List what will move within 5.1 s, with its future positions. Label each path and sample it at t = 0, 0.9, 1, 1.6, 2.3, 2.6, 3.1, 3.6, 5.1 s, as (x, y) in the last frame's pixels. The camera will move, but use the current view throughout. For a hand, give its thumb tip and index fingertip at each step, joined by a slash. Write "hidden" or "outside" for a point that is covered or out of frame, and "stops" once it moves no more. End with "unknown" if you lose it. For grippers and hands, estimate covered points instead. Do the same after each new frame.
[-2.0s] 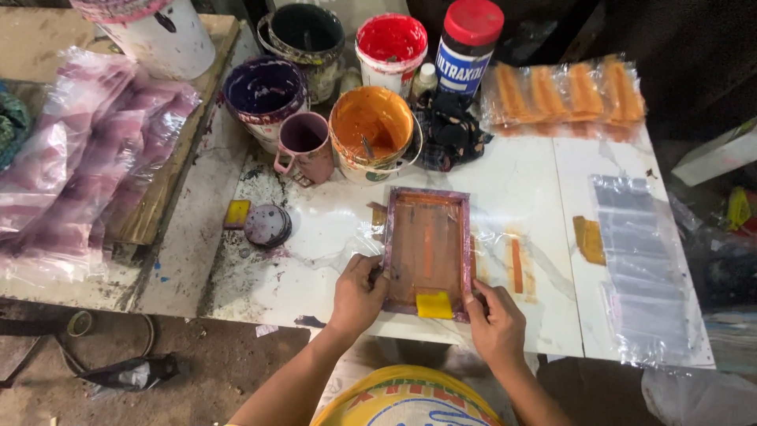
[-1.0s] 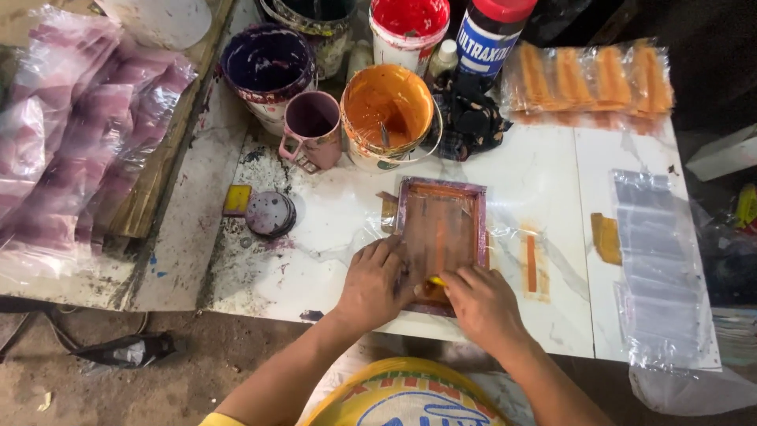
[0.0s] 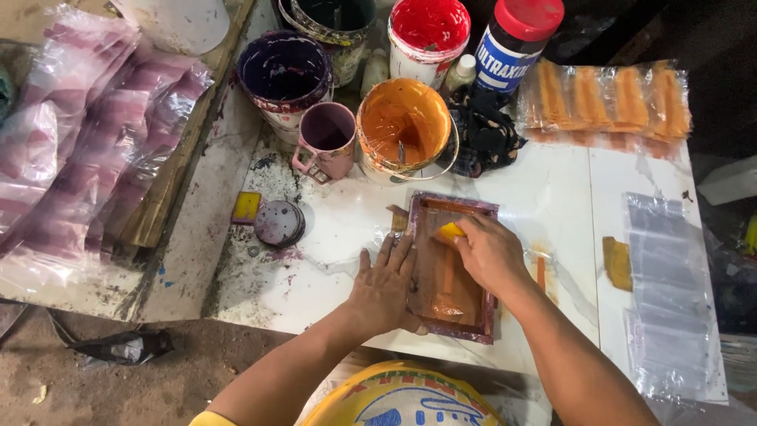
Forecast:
yellow squeegee: (452, 232) (463, 229) (463, 231) (462, 219) (448, 208) (436, 204) (428, 232) (438, 316) (464, 227)
right hand: (456, 240)/(459, 231) (464, 238)/(470, 235) (460, 239)/(466, 237) (466, 229)/(468, 222) (452, 216)/(454, 210) (440, 207)/(445, 210) (432, 238)/(432, 238) (446, 317)/(449, 320) (462, 235)/(470, 234)

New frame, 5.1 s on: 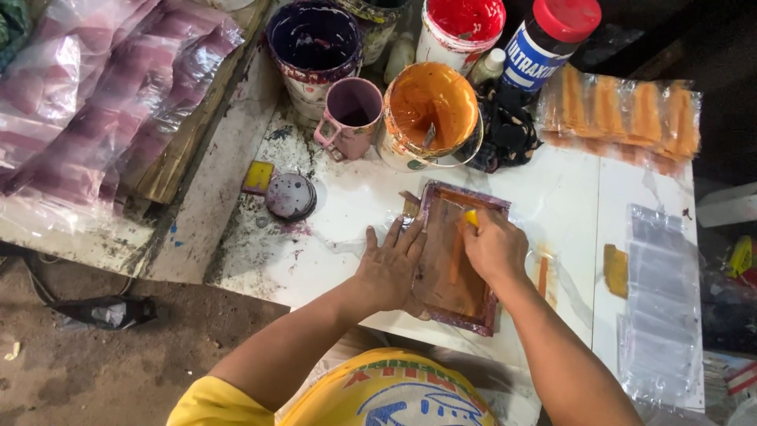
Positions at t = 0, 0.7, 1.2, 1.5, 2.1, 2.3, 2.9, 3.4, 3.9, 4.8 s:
yellow squeegee: (471, 219) (461, 220) (445, 291) (473, 230) (464, 211) (462, 203) (445, 280) (479, 220) (468, 215) (445, 275)
right hand: (470, 226)/(477, 226) (466, 222)/(470, 228) (452, 303)/(453, 301) (471, 241)/(475, 238) (470, 220)/(472, 214) (472, 208)/(473, 210) (453, 292)/(458, 294) (481, 226)/(485, 228) (465, 225)/(472, 225) (454, 287)/(452, 285)

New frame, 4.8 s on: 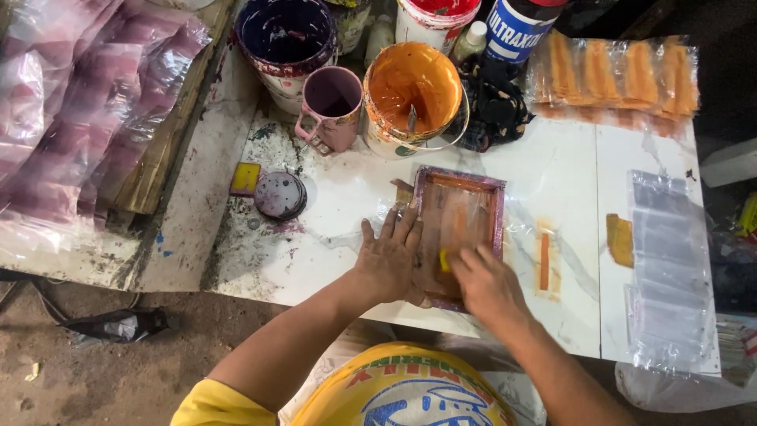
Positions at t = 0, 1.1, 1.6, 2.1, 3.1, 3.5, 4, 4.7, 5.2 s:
yellow squeegee: (446, 260) (465, 193) (450, 181) (439, 255) (458, 195) (454, 196) (449, 274) (456, 208) (453, 187)
right hand: (456, 272)/(454, 270) (470, 201)/(473, 196) (457, 183)/(457, 187) (446, 261)/(447, 264) (464, 200)/(463, 204) (464, 198)/(462, 204) (468, 290)/(452, 268) (464, 214)/(464, 210) (461, 191)/(458, 190)

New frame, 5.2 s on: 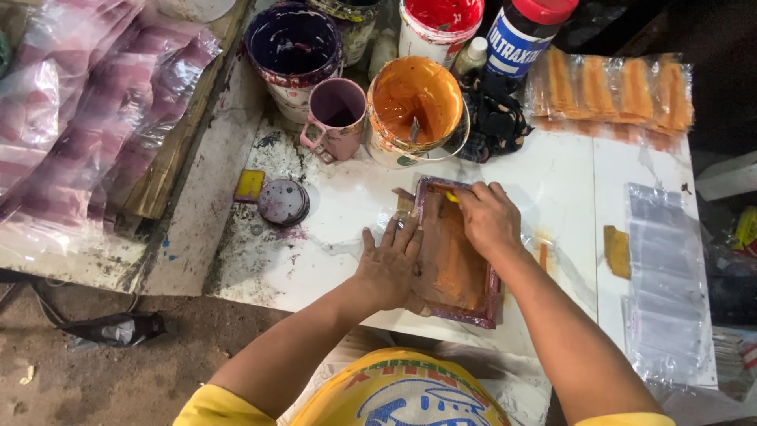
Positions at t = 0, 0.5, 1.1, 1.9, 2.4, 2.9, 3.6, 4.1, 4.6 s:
yellow squeegee: (453, 196) (442, 291) (453, 227) (460, 205) (453, 288) (455, 238) (453, 212) (441, 299) (470, 217)
right hand: (461, 200)/(458, 199) (460, 298)/(445, 287) (459, 233)/(459, 229) (467, 211)/(465, 210) (467, 297)/(454, 284) (459, 247)/(460, 242) (458, 217)/(456, 217) (457, 306)/(444, 298) (475, 223)/(477, 218)

